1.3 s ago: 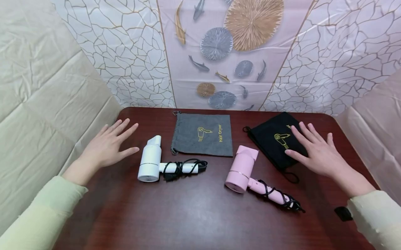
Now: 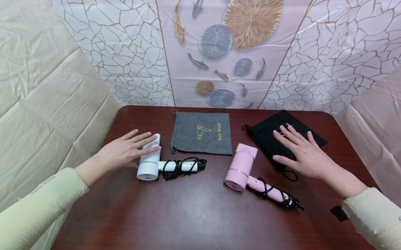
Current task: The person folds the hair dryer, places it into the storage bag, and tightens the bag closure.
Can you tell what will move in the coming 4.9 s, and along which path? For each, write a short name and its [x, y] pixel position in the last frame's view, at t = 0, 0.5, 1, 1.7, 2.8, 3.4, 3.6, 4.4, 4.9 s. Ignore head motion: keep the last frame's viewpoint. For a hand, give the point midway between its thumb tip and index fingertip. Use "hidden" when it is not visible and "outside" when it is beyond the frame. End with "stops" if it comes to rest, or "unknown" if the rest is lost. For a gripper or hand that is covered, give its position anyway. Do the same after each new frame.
white hair dryer with black cord: [156, 165] [156, 165] [157, 167] [157, 170] [162, 166] [173, 159] [177, 156] [194, 149] [204, 150]
left hand: [152, 157] [154, 152] [153, 156] [154, 167] [160, 169] [171, 165] [176, 162] [195, 155] [204, 157]
right hand: [277, 145] [274, 146] [267, 150] [266, 156] [264, 151] [256, 149] [252, 149] [233, 128] [230, 121]

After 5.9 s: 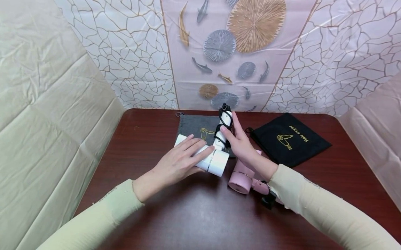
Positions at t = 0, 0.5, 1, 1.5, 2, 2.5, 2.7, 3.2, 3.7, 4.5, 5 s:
right hand: [231, 118] [226, 116] [224, 114] [222, 113] [223, 112] [223, 113] [225, 113] [224, 111] [222, 115] [217, 119] [213, 122]

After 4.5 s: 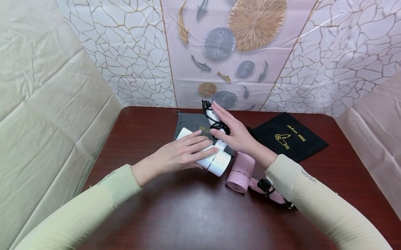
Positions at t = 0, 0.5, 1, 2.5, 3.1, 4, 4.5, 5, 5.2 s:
white hair dryer with black cord: [211, 147] [208, 148] [208, 148] [194, 158] [196, 172] [201, 176] stops
left hand: [213, 158] [211, 158] [211, 158] [197, 169] [200, 183] [205, 185] [203, 184] [195, 163] [191, 152]
right hand: [216, 118] [212, 121] [211, 121] [210, 132] [220, 142] [224, 151] [225, 156] [225, 157] [225, 160]

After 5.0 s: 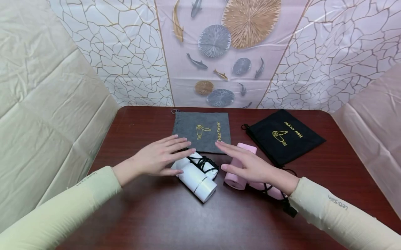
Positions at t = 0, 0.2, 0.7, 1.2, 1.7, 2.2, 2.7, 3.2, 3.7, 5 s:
gray drawstring storage bag: [201, 132] [201, 132] [201, 132] [201, 132] [201, 132] [201, 132] [202, 132] [197, 132] [190, 131] [179, 129]
left hand: [192, 161] [188, 151] [181, 134] [179, 129] [182, 131] [181, 132] [179, 134] [174, 135] [168, 137] [161, 119]
right hand: [223, 155] [222, 157] [216, 167] [205, 180] [199, 187] [199, 190] [199, 191] [201, 190] [203, 188] [205, 186]

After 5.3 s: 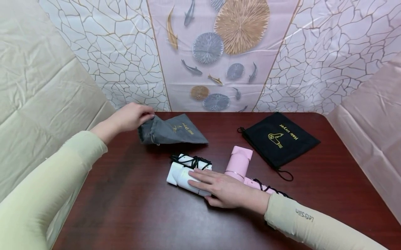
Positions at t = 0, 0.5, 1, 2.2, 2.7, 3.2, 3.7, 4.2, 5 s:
white hair dryer with black cord: [191, 175] [191, 175] hidden [190, 176] [189, 178] [190, 179] [192, 174] [189, 164] [185, 155]
gray drawstring storage bag: [172, 131] [162, 128] [152, 130] [165, 136] [165, 138] [165, 139] [166, 140] [167, 141] [164, 148]
left hand: [158, 117] [153, 110] [150, 112] [172, 124] [174, 128] [175, 130] [178, 131] [179, 133] [185, 136]

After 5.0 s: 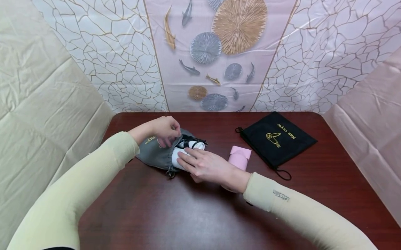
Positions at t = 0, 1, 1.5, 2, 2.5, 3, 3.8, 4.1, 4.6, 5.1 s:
white hair dryer with black cord: [184, 156] [177, 157] [174, 157] [172, 157] [172, 157] [178, 157] [177, 160] stops
left hand: [183, 136] [187, 136] [188, 137] [185, 136] [188, 137] [187, 138] [188, 144] [188, 144] [188, 145] [189, 147]
right hand: [188, 163] [182, 167] [180, 170] [178, 172] [179, 171] [183, 170] [186, 173] [191, 173] [194, 169] [196, 159]

